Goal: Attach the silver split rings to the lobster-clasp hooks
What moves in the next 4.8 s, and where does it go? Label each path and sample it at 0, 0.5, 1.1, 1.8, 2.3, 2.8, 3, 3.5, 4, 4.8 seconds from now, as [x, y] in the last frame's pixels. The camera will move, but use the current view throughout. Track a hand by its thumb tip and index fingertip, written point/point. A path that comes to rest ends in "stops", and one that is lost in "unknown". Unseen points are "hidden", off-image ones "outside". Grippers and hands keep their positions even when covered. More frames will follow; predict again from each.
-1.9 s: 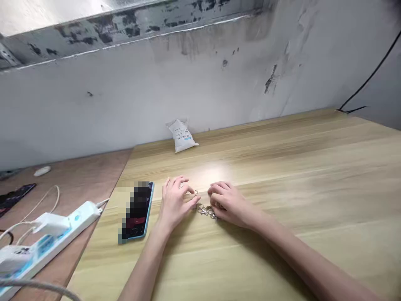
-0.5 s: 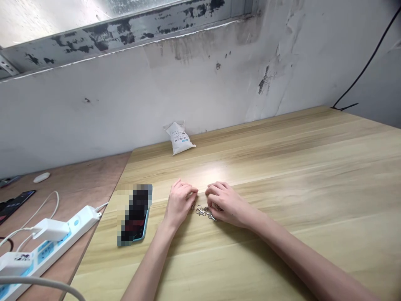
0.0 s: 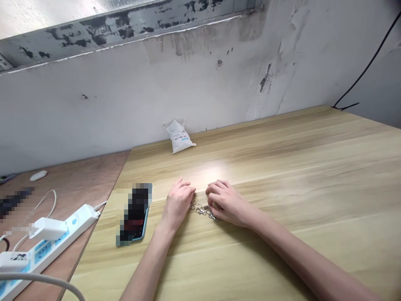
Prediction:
silver split ring: hidden hidden [198, 193] [201, 195] [200, 196] [202, 196] [202, 196] [204, 194] [206, 194] [207, 195]
right hand: [211, 203]/[211, 207] [210, 204]/[211, 208] [209, 196]/[209, 198] [209, 192]/[210, 196] [208, 195]/[211, 199] [210, 194]/[212, 198] [211, 193]/[212, 196] [204, 200]/[203, 191] [206, 195]/[206, 191] [208, 194]/[205, 195]

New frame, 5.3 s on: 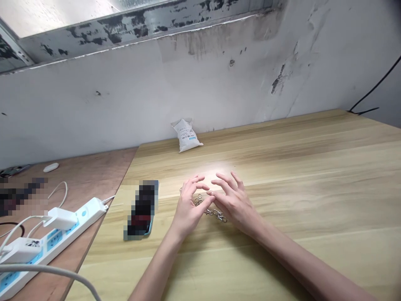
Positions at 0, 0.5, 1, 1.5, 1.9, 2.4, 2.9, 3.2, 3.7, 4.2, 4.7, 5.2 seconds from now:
silver split ring: [212, 196] [210, 197] [207, 200] [209, 199] [207, 199] [187, 189] hidden hidden hidden hidden hidden hidden
silver lobster-clasp hook: hidden hidden [210, 200] [211, 201] [210, 201] [184, 189] hidden hidden hidden hidden hidden hidden
left hand: [212, 196]/[211, 192] [209, 198]/[209, 198] [204, 199]/[205, 201] [206, 201]/[209, 203] [205, 199]/[205, 204] [186, 188]/[187, 189] [195, 195]/[198, 194] [199, 197]/[201, 197] [201, 193]/[200, 196] [200, 193]/[200, 198] [188, 194]/[191, 193] [202, 198]/[203, 200]
right hand: [214, 196]/[209, 194] [212, 198]/[212, 201] [214, 201]/[216, 205] [214, 201]/[213, 205] [215, 201]/[216, 206] [222, 194]/[222, 197] [225, 198]/[225, 203] [224, 197]/[225, 202] [220, 194]/[224, 201] stops

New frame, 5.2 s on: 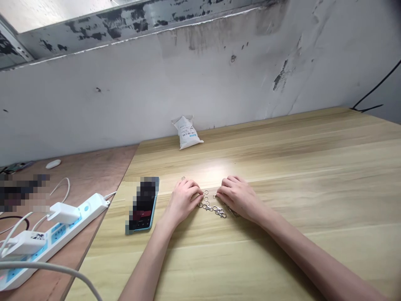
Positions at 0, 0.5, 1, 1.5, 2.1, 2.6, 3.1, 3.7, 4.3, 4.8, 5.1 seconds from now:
right hand: [218, 192]/[222, 197] [218, 192]/[222, 197] [217, 191]/[221, 195] [220, 188]/[221, 193] [214, 194]/[215, 196] [215, 194]/[216, 197] [216, 193]/[216, 198] [214, 195]/[216, 198] [215, 194]/[215, 197] stops

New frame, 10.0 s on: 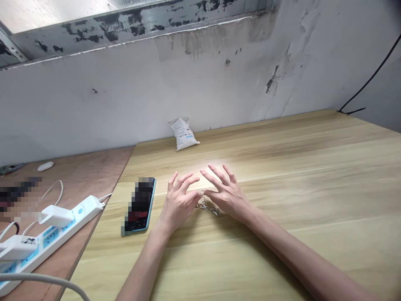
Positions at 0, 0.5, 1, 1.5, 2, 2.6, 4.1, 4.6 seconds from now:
silver split ring: [202, 193] [200, 190] [183, 184] hidden hidden hidden hidden hidden
silver lobster-clasp hook: [204, 194] [202, 192] [183, 188] hidden hidden hidden hidden hidden
left hand: [198, 193]/[199, 199] [197, 189]/[199, 192] [181, 183]/[181, 185] [198, 192]/[201, 192] [202, 190]/[200, 193] [199, 193]/[198, 193] [198, 196]/[197, 197] [193, 195]/[194, 196]
right hand: [207, 193]/[207, 194] [207, 193]/[203, 193] [225, 183]/[225, 187] [223, 199]/[224, 202] [218, 198]/[221, 203] [224, 197]/[225, 202] [225, 203]/[225, 205] [225, 203]/[225, 204]

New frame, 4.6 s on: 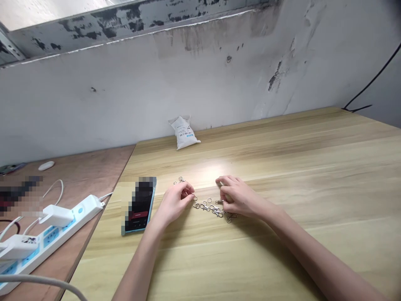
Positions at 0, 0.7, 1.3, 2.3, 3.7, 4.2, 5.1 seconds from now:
silver split ring: [195, 198] [196, 193] [196, 189] [196, 187] [203, 191] [204, 189] [207, 190]
silver lobster-clasp hook: [219, 201] [219, 202] [220, 201] [219, 201] [209, 192] stops
left hand: [193, 194]/[194, 196] [196, 200]/[195, 202] [193, 201]/[190, 200] [195, 188]/[196, 189] [199, 189]/[201, 192] [200, 189]/[203, 190] [204, 190]/[207, 191]
right hand: [226, 203]/[226, 204] [227, 202]/[226, 204] [226, 202]/[226, 203] [226, 202]/[226, 203] [214, 192]/[215, 194] [215, 191]/[216, 194] [211, 198]/[210, 202]

